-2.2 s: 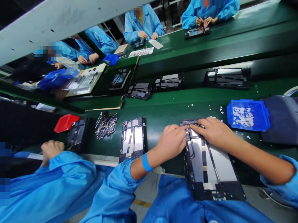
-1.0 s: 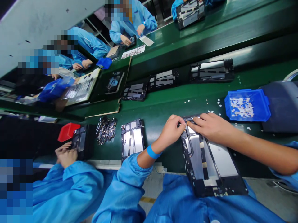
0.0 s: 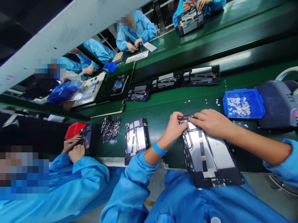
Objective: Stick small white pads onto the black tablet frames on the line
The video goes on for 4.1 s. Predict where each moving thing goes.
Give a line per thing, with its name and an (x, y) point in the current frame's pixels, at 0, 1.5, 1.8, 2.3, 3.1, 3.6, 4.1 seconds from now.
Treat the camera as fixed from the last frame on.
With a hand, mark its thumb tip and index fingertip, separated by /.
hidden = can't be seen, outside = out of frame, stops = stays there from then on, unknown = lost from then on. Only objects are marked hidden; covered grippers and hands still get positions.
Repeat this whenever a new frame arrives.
black tablet frame: (210, 152) (127, 142) stops
black tablet frame: (201, 76) (210, 84) (198, 147) (206, 154) (212, 155) (209, 154) (209, 154)
left hand: (184, 125)/(181, 118) (163, 134)/(165, 121) (185, 133)/(186, 126) (190, 153)/(188, 131) (185, 130)/(188, 132) (186, 132)/(187, 132) (186, 133)/(187, 134)
right hand: (201, 123)/(192, 119) (224, 101)/(212, 101) outside/(201, 204) (219, 151)/(216, 134) (191, 128)/(189, 131) (191, 128)/(190, 131) (196, 126)/(195, 131)

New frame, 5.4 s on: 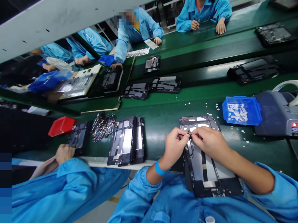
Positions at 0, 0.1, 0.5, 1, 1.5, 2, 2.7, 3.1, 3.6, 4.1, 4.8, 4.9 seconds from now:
left hand: (187, 135)/(186, 135) (187, 136)/(187, 136) (187, 136)/(187, 136) (186, 134)/(184, 134) (188, 135)/(187, 135) (188, 134)/(187, 135) (177, 133)/(180, 131) (179, 134)/(182, 130) (180, 134)/(184, 129) (178, 135)/(186, 131) stops
right hand: (195, 134)/(194, 137) (194, 135)/(193, 138) (194, 134)/(194, 139) (235, 119)/(236, 120) (195, 133)/(194, 137) (199, 131)/(199, 134) (191, 128)/(195, 133) (190, 127)/(194, 133) (189, 127)/(192, 131) (199, 132)/(189, 129) (196, 133)/(186, 132) (202, 134)/(190, 132)

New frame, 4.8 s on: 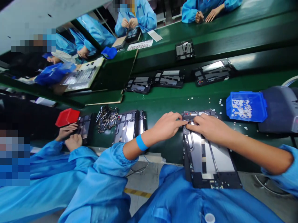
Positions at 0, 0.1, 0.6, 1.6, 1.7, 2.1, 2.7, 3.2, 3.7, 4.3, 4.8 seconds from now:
left hand: (178, 126)/(187, 124) (178, 126)/(187, 124) (181, 124)/(188, 119) (183, 128)/(189, 125) (191, 128)/(195, 123) (183, 122)/(182, 124) (186, 124)/(187, 127) (188, 120)/(188, 123) (187, 121)/(186, 121) (187, 123)/(186, 118) (187, 140)/(184, 126)
right hand: (197, 127)/(187, 126) (203, 128)/(191, 126) outside (250, 137)/(250, 141) (226, 133)/(225, 136) (198, 122)/(190, 120) (200, 125)/(192, 121) (200, 124)/(192, 121) (200, 124)/(192, 122) (200, 124)/(193, 121) (225, 138)/(221, 130)

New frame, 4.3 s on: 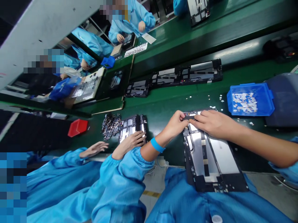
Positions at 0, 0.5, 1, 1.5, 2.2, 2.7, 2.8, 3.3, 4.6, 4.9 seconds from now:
black tablet frame: (212, 153) (211, 153) (142, 127) (130, 134) (130, 134) (130, 134) (130, 134) hidden hidden hidden
black tablet frame: (201, 72) (201, 72) (200, 74) (203, 69) (203, 141) (204, 144) (204, 144) (204, 146) (205, 146) (206, 145)
left hand: (186, 124)/(184, 120) (187, 142)/(183, 128) (134, 123)/(135, 119) (155, 132)/(155, 123) (177, 141)/(182, 137) (178, 118)/(186, 117) (178, 119)/(184, 119) (181, 125)/(181, 118) (181, 123)/(184, 123) (181, 120)/(182, 121)
right hand: (199, 125)/(191, 122) (226, 138)/(222, 130) (206, 79)/(208, 83) (226, 49)/(218, 64) (224, 222)/(210, 205) (206, 121)/(202, 120) (201, 117)/(196, 117) (185, 118)/(185, 121) (189, 118)/(189, 121) (216, 108)/(216, 109)

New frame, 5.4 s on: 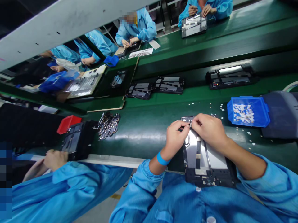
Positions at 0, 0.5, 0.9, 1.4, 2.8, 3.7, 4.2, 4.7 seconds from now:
black tablet frame: (206, 152) (207, 151) (207, 151) (206, 151) (204, 150) (206, 152) (204, 152) (212, 153)
left hand: (187, 127)/(190, 127) (185, 124)/(183, 124) (184, 126)/(184, 126) (184, 127)/(185, 126) (178, 123)/(183, 120) (175, 126)/(184, 121) (179, 121)/(182, 119) (190, 123)/(183, 120)
right hand: (197, 120)/(195, 123) (204, 123)/(203, 124) (191, 124)/(190, 128) (238, 112)/(236, 114) (187, 117)/(191, 122) (192, 123)/(185, 123) (195, 127)/(186, 124) outside

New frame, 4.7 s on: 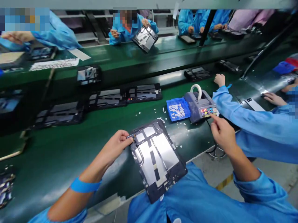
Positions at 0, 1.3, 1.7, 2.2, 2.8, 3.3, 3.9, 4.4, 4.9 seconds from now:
left hand: (134, 138)/(128, 137) (119, 141)/(114, 139) (121, 146)/(115, 141) (118, 149)/(113, 145) (112, 154)/(107, 148) (174, 144)/(178, 135) (178, 110)/(181, 111) (175, 108)/(177, 108) (159, 137)/(158, 130)
right hand: (211, 124)/(206, 116) (203, 120)/(204, 121) (203, 117)/(205, 119) (209, 123)/(213, 125) (222, 119)/(217, 112) (190, 138)/(188, 140) (215, 119)/(215, 116) (203, 119)/(204, 121) (168, 134)/(169, 135)

